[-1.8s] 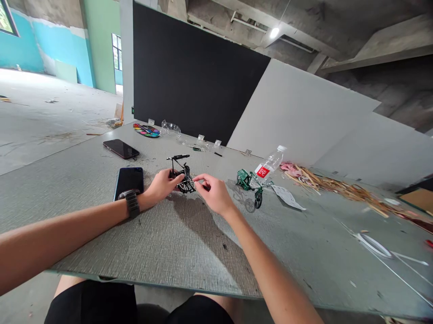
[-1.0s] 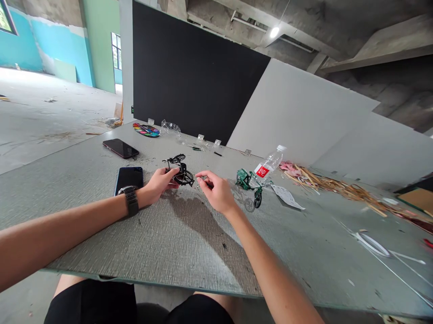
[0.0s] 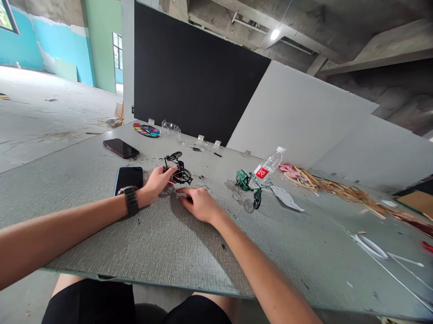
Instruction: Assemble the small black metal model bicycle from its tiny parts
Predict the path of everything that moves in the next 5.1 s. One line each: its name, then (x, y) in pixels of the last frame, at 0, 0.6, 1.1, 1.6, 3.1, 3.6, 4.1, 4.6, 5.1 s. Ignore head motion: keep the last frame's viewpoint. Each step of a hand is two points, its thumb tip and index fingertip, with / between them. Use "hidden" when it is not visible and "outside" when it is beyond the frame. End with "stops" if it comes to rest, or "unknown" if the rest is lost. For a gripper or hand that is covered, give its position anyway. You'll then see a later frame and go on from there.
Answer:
small black-handled screwdriver: (188, 198) (186, 198) (186, 199) (185, 199) hidden hidden (197, 185) stops
left hand: (178, 167)/(176, 172) (178, 167)/(177, 173) (179, 167)/(177, 173) (178, 167)/(177, 173) (179, 168)/(176, 174) (178, 167)/(176, 173) (180, 168)/(177, 169) (183, 174)/(181, 175) (184, 175)/(181, 175)
right hand: (182, 198)/(175, 192) (181, 198)/(173, 194) (181, 198)/(174, 197) (181, 199)/(175, 197) (179, 198)/(175, 196) (178, 198)/(175, 196) (192, 184)/(187, 183) stops

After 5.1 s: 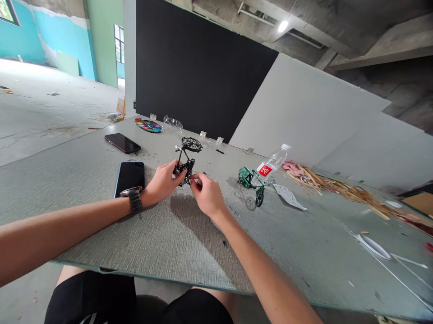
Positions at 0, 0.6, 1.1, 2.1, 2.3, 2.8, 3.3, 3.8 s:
black metal model bicycle: (185, 164) (186, 163) (186, 165) (188, 179) stops
small black-handled screwdriver: (198, 183) hidden hidden (204, 172) stops
left hand: (186, 171)/(183, 172) (186, 170)/(184, 171) (186, 170)/(183, 171) (189, 175)/(188, 179) stops
right hand: (193, 181)/(190, 180) (192, 179)/(192, 183) (193, 182)/(193, 183) (203, 169)/(197, 161) (201, 169)/(197, 165) (199, 169)/(202, 168) (200, 168)/(201, 171) (203, 168)/(198, 167)

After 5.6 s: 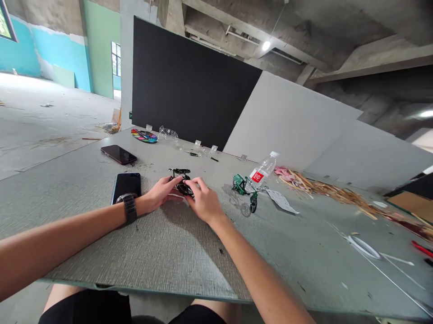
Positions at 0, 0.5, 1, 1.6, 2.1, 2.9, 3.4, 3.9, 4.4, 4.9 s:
black metal model bicycle: (183, 183) (189, 171) (172, 170) (168, 171) (168, 172) (168, 172) (169, 172) (169, 172) (169, 172) (172, 175)
left hand: (183, 176)/(184, 183) (192, 187)/(191, 195) (184, 180)/(183, 181) (182, 181)/(175, 181) (182, 182)/(174, 183) (182, 181)/(174, 183) (182, 181)/(174, 183) (182, 181)/(175, 183) (182, 182)/(176, 183) (186, 186)/(181, 185)
right hand: (186, 194)/(184, 182) (205, 175)/(206, 185) (207, 174)/(200, 178) (189, 200)/(189, 200) (190, 197)/(186, 198) (188, 198)/(183, 200) (188, 208)/(183, 208) (188, 207)/(183, 207) (190, 198)/(185, 198) (196, 186)/(192, 186)

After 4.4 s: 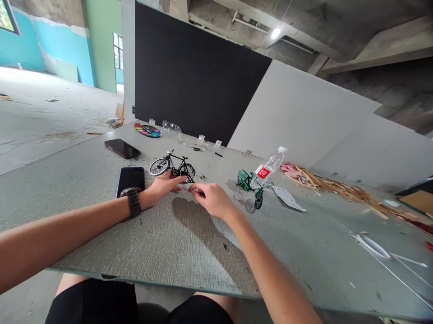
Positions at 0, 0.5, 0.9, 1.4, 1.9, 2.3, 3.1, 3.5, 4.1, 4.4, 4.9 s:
left hand: (186, 176)/(179, 178) (190, 181)/(185, 180) (190, 181)/(187, 180) (191, 183)/(188, 182) (191, 183)/(187, 182) (191, 185)/(188, 181) (189, 179)/(183, 183) stops
right hand: (194, 192)/(189, 193) (200, 181)/(196, 181) (197, 181)/(194, 181) (196, 181)/(194, 181) (196, 183)/(195, 183) (197, 181)/(196, 185) (216, 185)/(216, 188) (214, 196)/(210, 195) (211, 196)/(209, 197) stops

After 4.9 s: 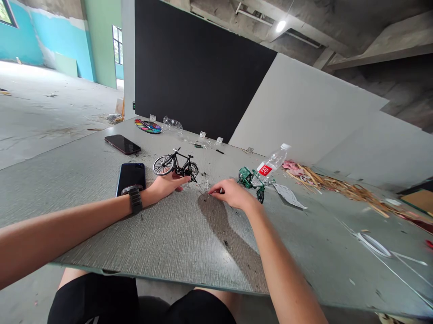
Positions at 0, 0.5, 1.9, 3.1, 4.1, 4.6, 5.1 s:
right hand: (213, 194)/(208, 195) (211, 193)/(205, 194) (199, 178)/(195, 178) stops

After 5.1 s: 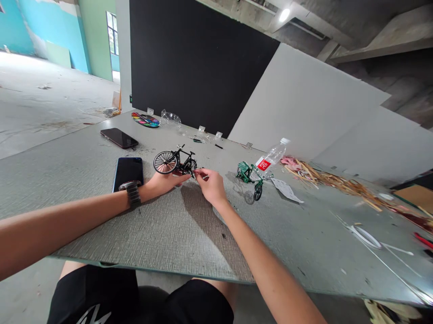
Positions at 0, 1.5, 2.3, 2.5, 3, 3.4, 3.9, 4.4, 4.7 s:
black metal model bicycle: (175, 162) (178, 165) (175, 162) (175, 160) (184, 169) stops
small black-handled screwdriver: (202, 176) (202, 175) (203, 174) (207, 171) (204, 166) stops
right hand: (197, 173)/(192, 173) (195, 172)/(193, 174) (200, 174)/(198, 165) (201, 170)/(202, 162) (203, 165)/(198, 156) (202, 165)/(198, 159) (200, 165)/(203, 163) (201, 164)/(201, 162) (205, 164)/(198, 162)

